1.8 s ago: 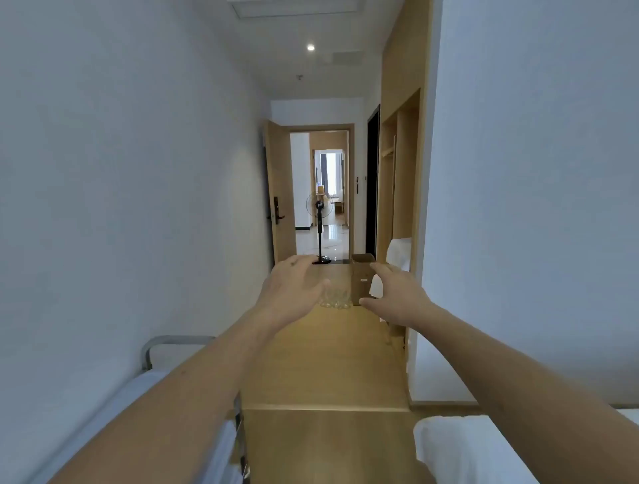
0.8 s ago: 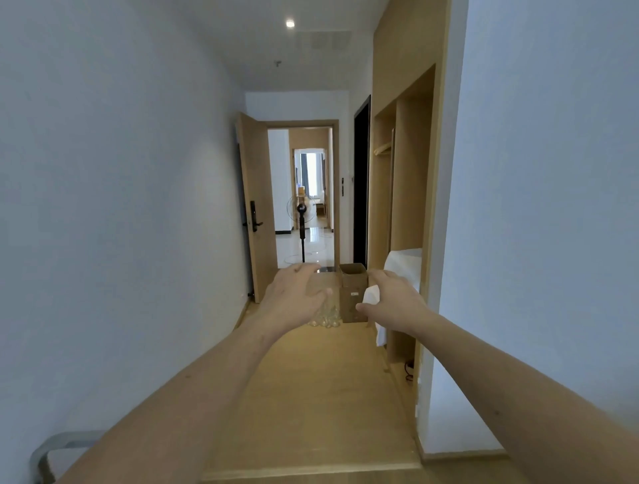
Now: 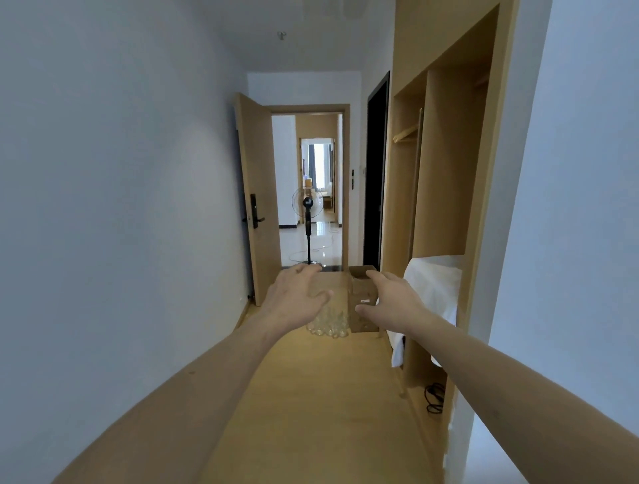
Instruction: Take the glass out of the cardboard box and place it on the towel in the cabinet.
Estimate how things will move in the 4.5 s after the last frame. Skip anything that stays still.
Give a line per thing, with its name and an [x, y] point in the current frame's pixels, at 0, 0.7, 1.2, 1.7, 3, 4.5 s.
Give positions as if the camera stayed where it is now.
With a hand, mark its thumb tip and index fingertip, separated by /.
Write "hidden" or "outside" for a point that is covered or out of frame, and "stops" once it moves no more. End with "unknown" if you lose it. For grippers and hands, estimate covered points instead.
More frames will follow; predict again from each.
left hand: [330, 288]/[319, 264] [357, 252]/[348, 238] [333, 229]/[329, 219] [323, 226]/[320, 218] [345, 220]/[344, 215] [390, 262]/[394, 262]
right hand: [357, 305]/[368, 269] [373, 262]/[379, 242] [345, 237]/[353, 222] [333, 232]/[339, 220] [351, 225]/[358, 220] [396, 270]/[407, 275]

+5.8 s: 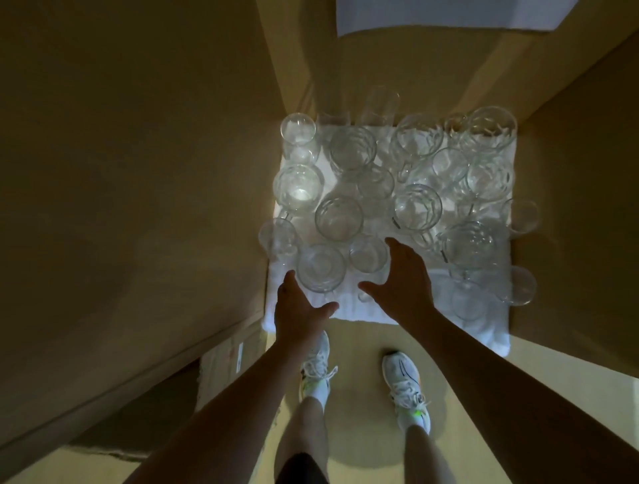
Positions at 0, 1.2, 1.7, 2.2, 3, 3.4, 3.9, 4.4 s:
dimpled glass mug with handle: [321, 268] [322, 272] [328, 274] [343, 296] [325, 240] hidden hidden hidden
tall clear glass tumbler: [368, 255] [371, 252] [389, 246] [418, 255] outside hidden hidden hidden
left hand: [338, 303]/[290, 271] [320, 302]/[318, 305] [323, 307]/[317, 309] [337, 332]/[330, 336] [332, 338]/[323, 335] unknown
right hand: [357, 284]/[391, 240] [354, 274]/[379, 230] [368, 268]/[399, 219] [395, 280]/[427, 223] [632, 287]/outside unknown

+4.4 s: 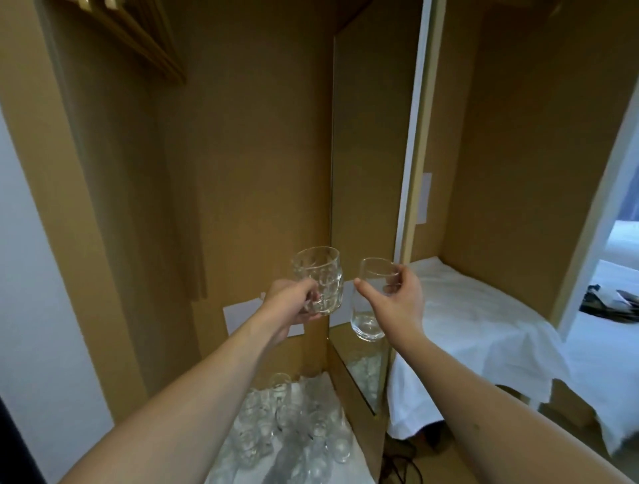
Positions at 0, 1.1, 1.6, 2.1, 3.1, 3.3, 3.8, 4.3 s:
dimpled glass mug with handle: [319, 279] [525, 300] [477, 274] [448, 279] [423, 292] [418, 291] [397, 265] [370, 268]
tall clear glass tumbler: [373, 299] [570, 334] [527, 298] [482, 290] [433, 296] [433, 288] [425, 262] [402, 258]
left hand: [315, 288]/[317, 295] [504, 304]/[506, 310] [467, 279]/[471, 283] [441, 286]/[444, 287] [419, 309]/[415, 305] [428, 307]/[404, 298] [404, 273]/[384, 266] [378, 283]/[364, 261]
right hand: [356, 278]/[389, 264] [562, 306]/[588, 297] [515, 278]/[537, 274] [476, 275]/[488, 270] [442, 309]/[438, 291] [442, 300]/[438, 286] [428, 271]/[430, 261] [404, 265]/[403, 247]

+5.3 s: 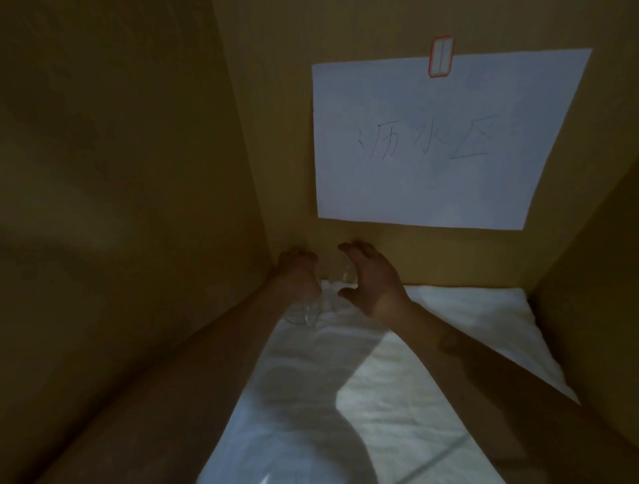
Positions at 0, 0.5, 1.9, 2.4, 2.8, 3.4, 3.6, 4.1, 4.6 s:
left hand: [311, 291]/[312, 255] [320, 279]/[302, 241] outside outside outside outside outside outside outside/[48, 482]
right hand: [339, 291]/[341, 242] [340, 294]/[348, 238] outside/[349, 476] outside outside outside outside outside outside

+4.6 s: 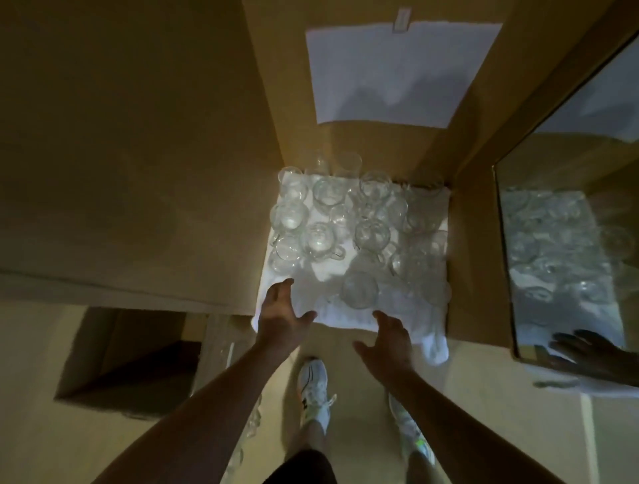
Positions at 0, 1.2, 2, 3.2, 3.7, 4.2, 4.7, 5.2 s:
tall clear glass tumbler: [286, 254] [286, 257] [290, 281] [45, 287] outside hidden hidden outside
dimpled glass mug with handle: [358, 289] [358, 289] [342, 288] hidden hidden hidden outside outside
left hand: [313, 313]/[289, 280] [300, 265]/[278, 242] [308, 298]/[287, 268] unknown
right hand: [352, 339]/[375, 309] [322, 290]/[327, 284] [335, 307]/[334, 317] unknown

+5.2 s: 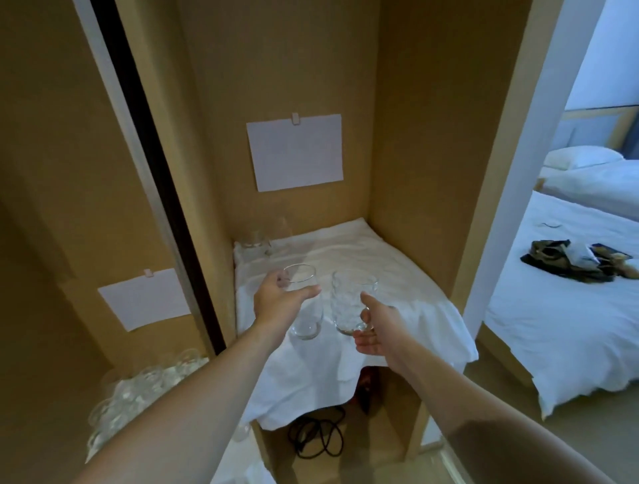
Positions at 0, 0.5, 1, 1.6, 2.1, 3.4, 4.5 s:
tall clear glass tumbler: [303, 301] [294, 277] [298, 259] [298, 245] [302, 243] [299, 244] [336, 195]
dimpled glass mug with handle: [354, 302] [335, 273] [328, 250] [327, 251] [330, 249] [307, 234] [313, 226]
left hand: [319, 284]/[290, 274] [307, 266]/[284, 258] [307, 247]/[287, 246] [306, 237]/[289, 235] [310, 236]/[293, 233] [308, 239]/[290, 234] [323, 211]/[301, 190]
right hand: [361, 293]/[360, 318] [338, 265]/[336, 285] [330, 253]/[330, 264] [339, 255]/[334, 245] [330, 267]/[329, 250] [303, 234]/[299, 220] [340, 202]/[348, 190]

